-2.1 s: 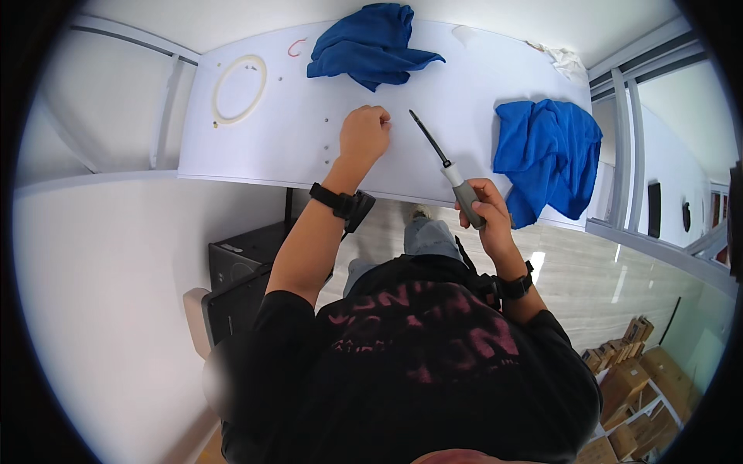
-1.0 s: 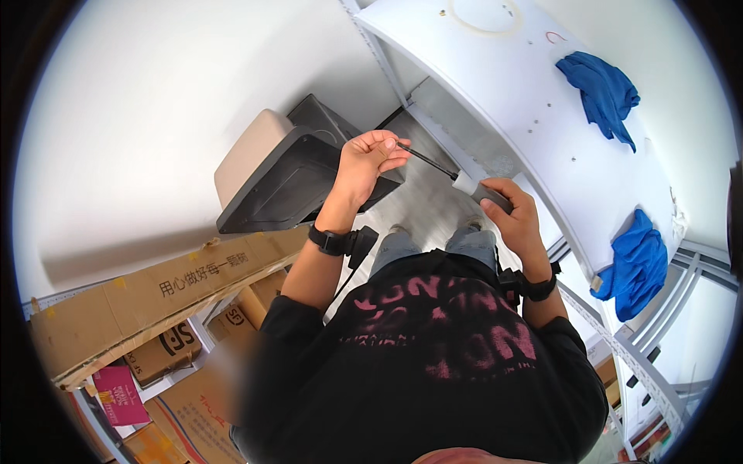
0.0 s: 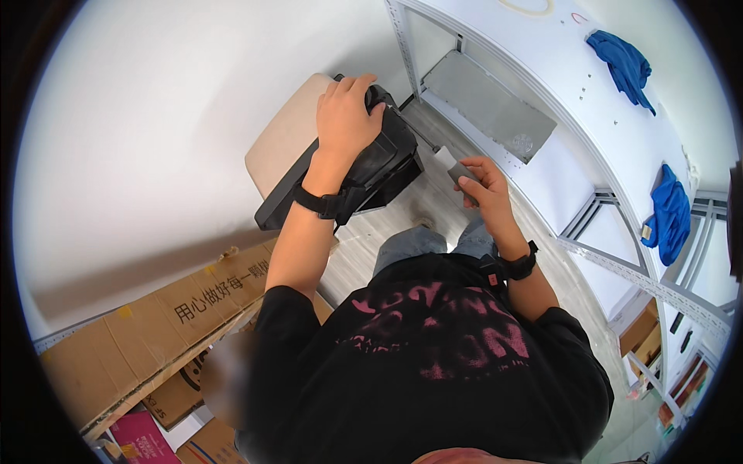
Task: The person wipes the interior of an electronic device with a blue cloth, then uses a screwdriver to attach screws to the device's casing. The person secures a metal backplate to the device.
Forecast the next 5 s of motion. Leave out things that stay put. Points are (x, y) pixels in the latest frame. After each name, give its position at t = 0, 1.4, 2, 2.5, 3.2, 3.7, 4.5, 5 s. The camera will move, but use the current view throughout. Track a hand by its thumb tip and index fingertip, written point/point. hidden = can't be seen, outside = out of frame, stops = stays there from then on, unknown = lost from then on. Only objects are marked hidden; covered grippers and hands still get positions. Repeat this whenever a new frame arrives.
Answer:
gray-handled screwdriver: (445, 159) (436, 145) stops
right hand: (462, 178)/(460, 163) (462, 173)/(478, 154) (468, 169)/(493, 146) (469, 169)/(489, 149) (463, 173)/(483, 153) (469, 167)/(489, 147) (471, 167)/(482, 153) (469, 166)/(480, 153)

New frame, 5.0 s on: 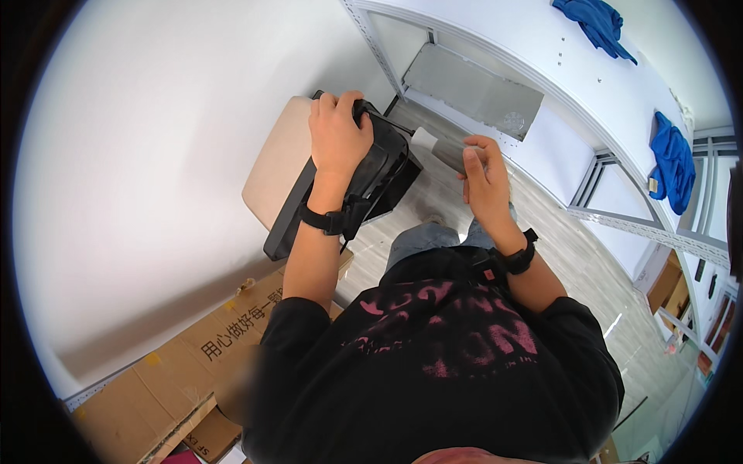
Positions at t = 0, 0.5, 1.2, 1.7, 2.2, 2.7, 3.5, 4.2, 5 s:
gray-handled screwdriver: (424, 139) (424, 139) (427, 141) (425, 140) (426, 144) (490, 147) (617, 151) (591, 121) (506, 141)
small metal screw: (599, 80) (599, 80) (599, 80) (599, 80) (599, 80) (599, 80) (599, 80) (563, 60) (444, 127)
left hand: (362, 114)/(360, 98) (363, 115)/(360, 99) (365, 115)/(363, 99) (363, 117)/(360, 101) (362, 114)/(359, 98) (365, 113)/(356, 94) (588, 92)/(586, 78) (547, 58)/(552, 63) (431, 129)/(438, 131)
right hand: (459, 158)/(468, 142) (459, 160)/(470, 144) (461, 164)/(476, 143) (464, 155)/(467, 142) (468, 161)/(461, 154) (526, 172)/(509, 157) (624, 185)/(620, 167) (609, 155)/(601, 126) (540, 157)/(521, 137)

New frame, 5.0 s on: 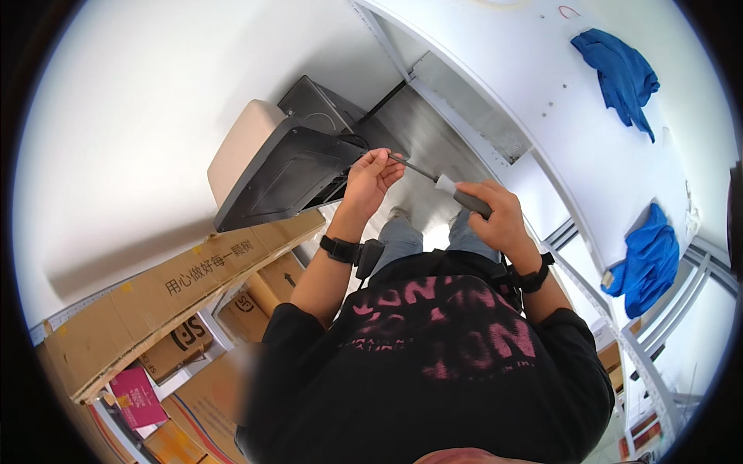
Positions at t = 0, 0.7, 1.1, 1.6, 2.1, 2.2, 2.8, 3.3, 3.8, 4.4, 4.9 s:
gray-handled screwdriver: (446, 186) (376, 191) (370, 182) (367, 177) (368, 178) (367, 178) (371, 174) (370, 173) (371, 174) (498, 209) (557, 207)
small metal screw: (388, 154) (348, 146) (339, 142) hidden hidden hidden hidden hidden hidden hidden hidden
left hand: (380, 150)/(388, 153) (343, 146)/(350, 142) (341, 157)/(348, 155) (342, 135)/(344, 125) (336, 131)/(331, 131) (336, 130)/(331, 131) (338, 131)/(333, 132) (338, 131)/(334, 131) (340, 130)/(336, 130) (415, 136)/(411, 125) (555, 89)/(554, 79)
right hand: (478, 213)/(464, 187) (383, 211)/(388, 198) (378, 202)/(383, 190) (378, 203)/(386, 185) (377, 203)/(388, 187) (377, 204)/(389, 188) (391, 197)/(405, 183) (392, 197)/(406, 183) (388, 199)/(396, 187) (496, 250)/(501, 230) (545, 247)/(555, 221)

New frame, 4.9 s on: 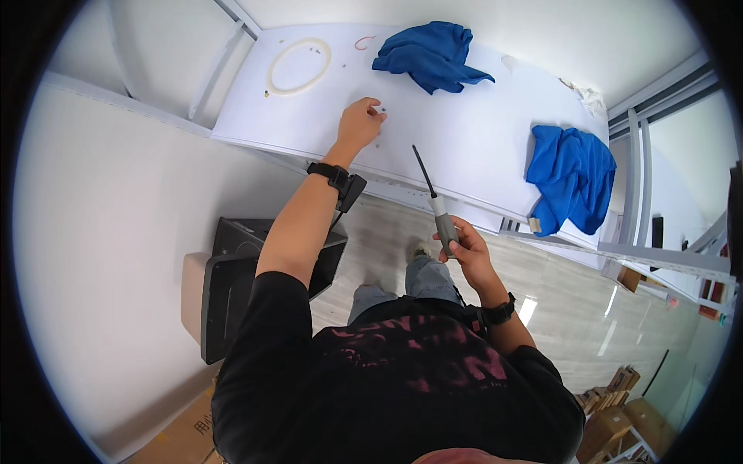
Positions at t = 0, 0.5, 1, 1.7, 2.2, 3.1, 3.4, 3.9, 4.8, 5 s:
gray-handled screwdriver: (438, 205) (430, 195) (337, 240) (272, 353) (265, 372) (253, 367) (240, 377) (241, 372) (241, 370) (242, 365)
small metal screw: (383, 110) (366, 111) (253, 254) (230, 365) (225, 369) hidden hidden hidden hidden hidden
left hand: (383, 116)/(378, 108) (367, 116)/(368, 117) (257, 255)/(262, 251) (234, 354)/(237, 352) (228, 357)/(234, 355) (221, 346)/(207, 344) stops
right hand: (449, 244)/(446, 217) (455, 225)/(444, 199) (376, 246)/(351, 232) (297, 357)/(277, 348) (281, 384)/(273, 371) (271, 381)/(262, 368) (266, 390)/(252, 382) (261, 386)/(258, 372) (261, 385)/(260, 369) (264, 380)/(263, 363)

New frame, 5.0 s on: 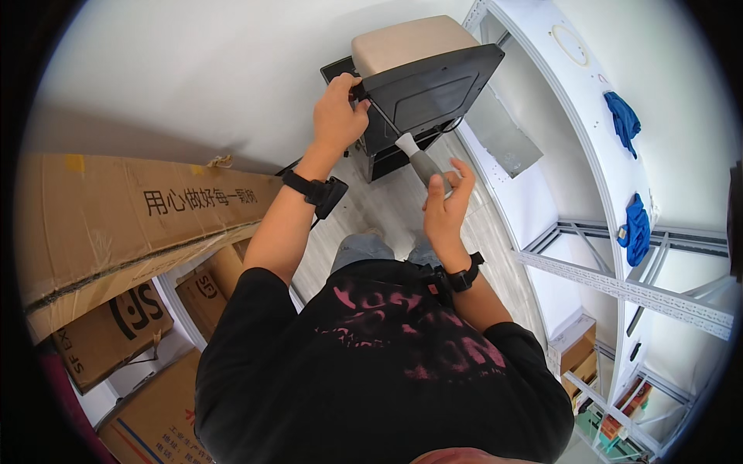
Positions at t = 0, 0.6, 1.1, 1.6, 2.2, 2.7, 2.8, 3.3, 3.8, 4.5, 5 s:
gray-handled screwdriver: (407, 145) (404, 146) (407, 142) (412, 149) (410, 153) (439, 164) (462, 164) (567, 182) (595, 186) (593, 163) (554, 156)
small metal screw: (600, 123) (600, 123) (600, 123) (600, 123) (600, 123) (600, 123) (600, 123) (600, 123) (600, 123) (595, 118) (543, 111)
left hand: (365, 102)/(356, 85) (364, 102)/(356, 85) (363, 100)/(355, 82) (366, 105)/(358, 86) (367, 107)/(358, 88) (364, 107)/(356, 87) (367, 104)/(360, 82) (539, 121)/(540, 117) (583, 119)/(583, 114) (585, 109)/(584, 113) (523, 107)/(528, 110)
right hand: (425, 182)/(457, 162) (429, 180)/(440, 168) (434, 166)/(438, 166) (436, 174)/(434, 172) (436, 178)/(431, 178) (467, 189)/(459, 187) (486, 191)/(478, 188) (574, 209)/(568, 200) (600, 205)/(594, 195) (601, 183)/(595, 171) (571, 171)/(559, 160)

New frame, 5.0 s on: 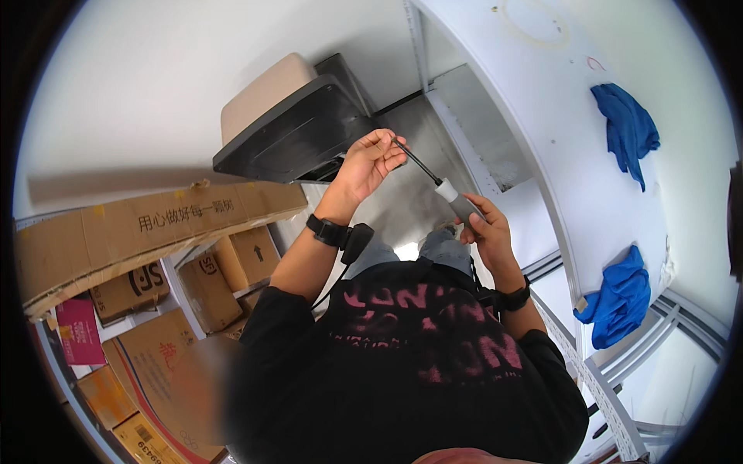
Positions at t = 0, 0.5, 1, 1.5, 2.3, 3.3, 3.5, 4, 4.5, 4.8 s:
gray-handled screwdriver: (447, 191) (334, 211) (299, 211) (290, 205) (281, 205) (286, 202) (284, 203) (282, 207) (323, 224) (375, 230)
small metal screw: (394, 139) (293, 184) (268, 178) hidden hidden hidden hidden hidden hidden hidden
left hand: (385, 134)/(392, 137) (294, 180)/(300, 181) (277, 180)/(277, 175) (277, 171)/(272, 162) (278, 168)/(271, 160) (273, 167)/(271, 158) (272, 167)/(271, 159) (272, 168)/(270, 160) (269, 172)/(266, 161) (295, 185)/(290, 187)
right hand: (471, 214)/(463, 195) (345, 227)/(349, 212) (302, 225)/(310, 216) (291, 227)/(303, 212) (288, 226)/(300, 220) (295, 220)/(306, 215) (293, 217)/(302, 214) (299, 220)/(300, 221) (340, 244)/(340, 244) (392, 257)/(389, 254)

